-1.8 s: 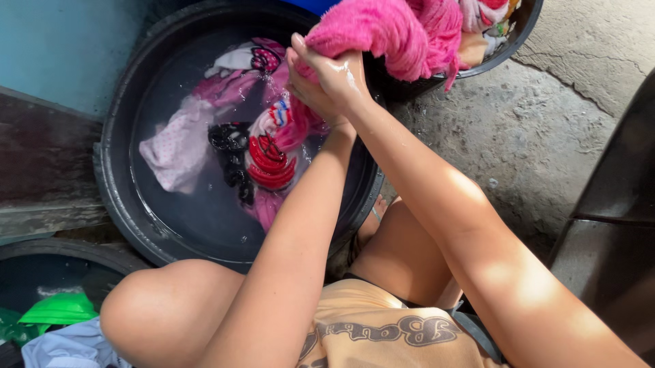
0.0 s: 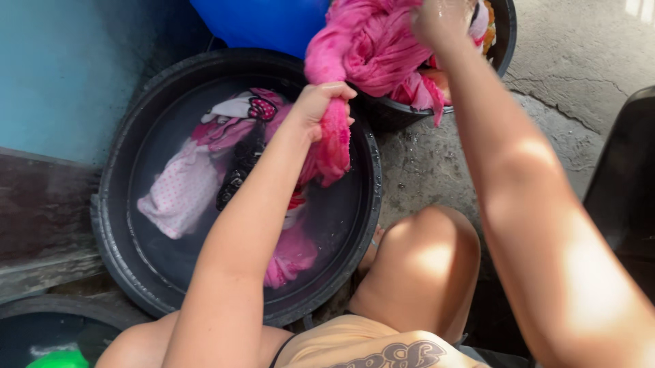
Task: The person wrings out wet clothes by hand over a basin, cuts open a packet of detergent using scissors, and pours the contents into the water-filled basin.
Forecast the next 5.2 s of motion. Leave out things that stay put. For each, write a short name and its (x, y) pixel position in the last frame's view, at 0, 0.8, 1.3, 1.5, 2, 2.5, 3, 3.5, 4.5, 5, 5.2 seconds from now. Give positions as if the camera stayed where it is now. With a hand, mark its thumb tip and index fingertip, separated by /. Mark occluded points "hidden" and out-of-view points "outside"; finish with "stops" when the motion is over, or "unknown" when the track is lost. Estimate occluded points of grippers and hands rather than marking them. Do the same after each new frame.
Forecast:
pink fleece towel with red, white and black print: (333, 77) (332, 87) (319, 106) (317, 107) (334, 97) (322, 116) (317, 88) (320, 84) (311, 92) (353, 66) (382, 56)
left hand: (349, 93)/(345, 95) (351, 66)/(344, 88) (337, 147)/(294, 129) (331, 119)/(298, 111) (351, 144)/(347, 122) (344, 89)/(343, 116) (334, 62)/(327, 77) (316, 125)/(274, 102) (322, 158)/(324, 159) (339, 72)/(338, 37) (373, 25)/outside
right hand: (409, 16)/(416, 11) (303, 123)/(311, 114) (291, 101)/(296, 99) (285, 106)/(288, 108) (303, 84)/(315, 85) (371, 107)/(280, 114) (291, 129)/(299, 105) (293, 86)/(298, 85) (282, 102)/(293, 113) (324, 85)/(319, 58) (364, 63)/(367, 46)

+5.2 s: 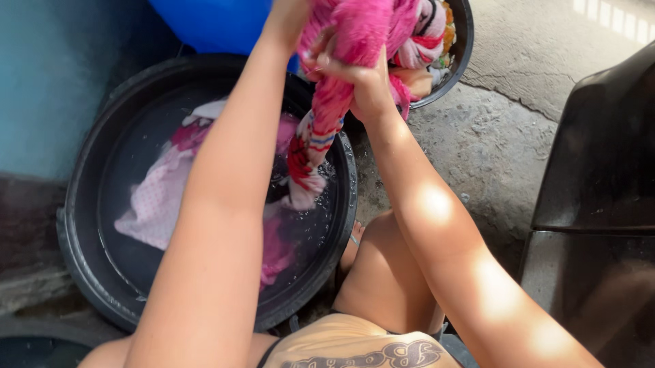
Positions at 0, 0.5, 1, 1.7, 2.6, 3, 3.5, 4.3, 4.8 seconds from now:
pink fleece towel with red, white and black print: (346, 49) (346, 54) (346, 70) (342, 61) (322, 67) (307, 69) (291, 80) (313, 55) (368, 51)
left hand: (336, 21)/outside (357, 105)/(314, 82) (354, 107)/(354, 97) (354, 68)/(342, 55) (313, 99)/(301, 93) (317, 139)/(309, 148) (278, 43)/(280, 70) (330, 58)/(312, 30) (362, 19)/(357, 22)
right hand: (327, 55)/(329, 38) (332, 35)/(330, 48) (353, 42)/(345, 49) (281, 117)/(289, 98) (264, 71)/(277, 77) (264, 81)/(274, 91) (280, 135)/(254, 120) (272, 129)/(275, 109) (318, 71)/(318, 62)

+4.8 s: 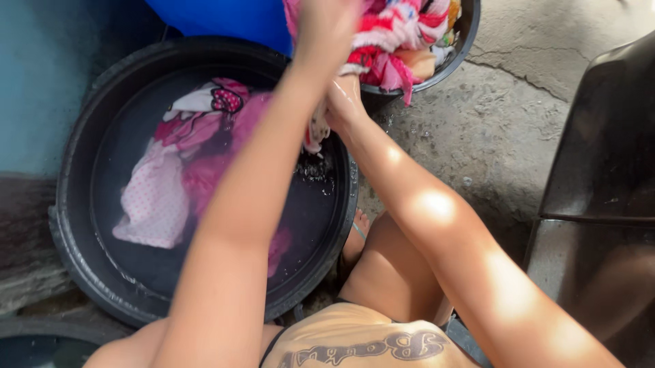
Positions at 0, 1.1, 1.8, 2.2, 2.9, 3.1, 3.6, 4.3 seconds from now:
pink fleece towel with red, white and black print: (363, 41) (317, 58) (324, 41) (328, 46) (309, 50) (310, 49) (298, 52) (309, 47)
left hand: (356, 6)/(351, 9) (320, 118)/(321, 136) (296, 30)/(283, 47) (304, 52)/(253, 12) (294, 98)/(283, 90) (302, 109)/(292, 94) (262, 53)/(276, 79) (268, 60)/(271, 79)
right hand: (311, 63)/(310, 53) (315, 51)/(279, 73) (258, 107)/(263, 109) (262, 99)/(260, 99) (243, 71)/(251, 79) (246, 78)/(257, 84) (279, 149)/(260, 113) (254, 124)/(266, 106)

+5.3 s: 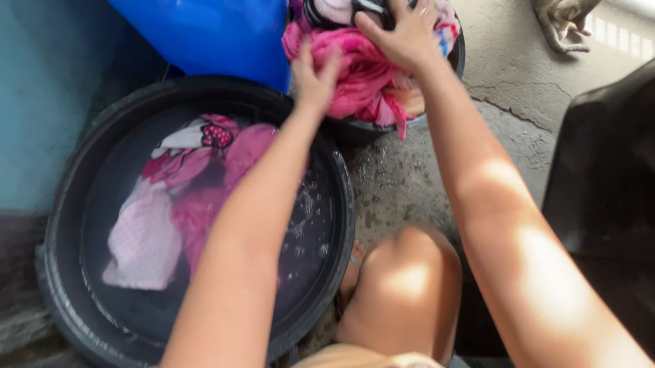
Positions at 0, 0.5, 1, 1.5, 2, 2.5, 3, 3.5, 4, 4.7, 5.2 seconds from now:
pink fleece towel with red, white and black print: (358, 56) (379, 61) (384, 50) stops
pale pink polka-dot garment with cartoon print: (159, 199) (159, 199) (159, 199) (159, 199) (172, 202) (184, 211) (237, 208) (250, 212) (225, 226) (176, 280) (204, 282)
left hand: (333, 45)/(304, 28) (388, 82)/(384, 47) (293, 188)/(282, 167) (251, 240)/(236, 233) (251, 225)/(240, 224) (194, 223)/(190, 232) (249, 220)/(226, 218) (245, 200)/(210, 189) (234, 197)/(196, 185) (186, 233)/(172, 221) (220, 252)/(202, 217)

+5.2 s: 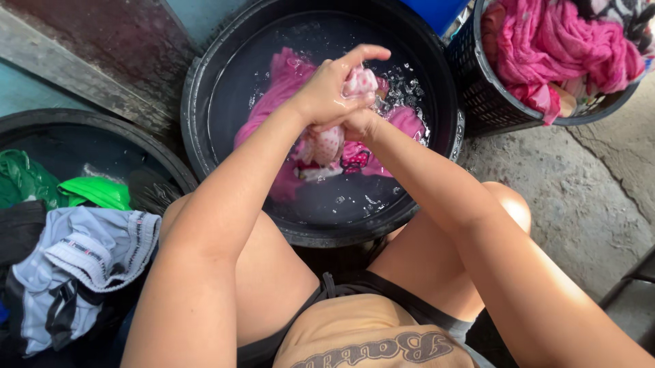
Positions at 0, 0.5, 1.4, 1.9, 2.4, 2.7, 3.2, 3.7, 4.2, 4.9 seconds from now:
pale pink polka-dot garment with cartoon print: (338, 123) (336, 136) (357, 91) (359, 97) (337, 109) (326, 102) (328, 97) (363, 57) (361, 68) (324, 42)
left hand: (372, 102)/(379, 61) (383, 80)/(361, 98) (364, 77)/(357, 67) (380, 115)/(378, 111) (341, 30)/(343, 59) (339, 43)/(330, 66) (341, 44)/(324, 49) (348, 82)/(345, 75) (373, 131)/(367, 135) (356, 26)/(351, 53)
right hand: (318, 129)/(305, 111) (313, 116)/(312, 110) (323, 55)/(329, 65) (331, 60)/(334, 59) (360, 107)/(318, 114) (306, 126)/(307, 118) (315, 85)/(313, 83) (319, 45)/(327, 58) (336, 70)/(345, 79) (331, 121)/(320, 103)

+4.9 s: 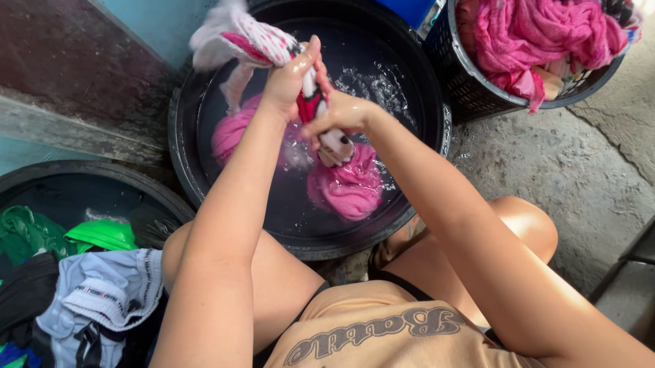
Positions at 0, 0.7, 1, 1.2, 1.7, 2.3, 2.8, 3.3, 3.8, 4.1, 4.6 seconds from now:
pale pink polka-dot garment with cartoon print: (287, 61) (338, 41) (532, 12) (483, 40) (447, 57) (445, 65) (428, 49) (424, 52) (420, 38) (431, 36) (441, 40)
left hand: (315, 40)/(316, 66) (401, 70)/(376, 48) (494, 72)/(479, 37) (505, 43)/(503, 4) (409, 96)/(385, 65) (410, 125)/(413, 118) (452, 61)/(439, 69) (423, 77)/(405, 71) (414, 102)/(373, 79) (433, 74)/(416, 61) (427, 103)/(415, 122)
right hand: (309, 136)/(296, 118) (325, 116)/(330, 101) (397, 67)/(416, 47) (410, 66)/(416, 54) (414, 53)/(416, 54) (436, 58)/(426, 65) (381, 113)/(375, 90) (360, 100)/(368, 98) (368, 53)/(380, 60) (400, 29)/(412, 37) (450, 18)/(407, 39)

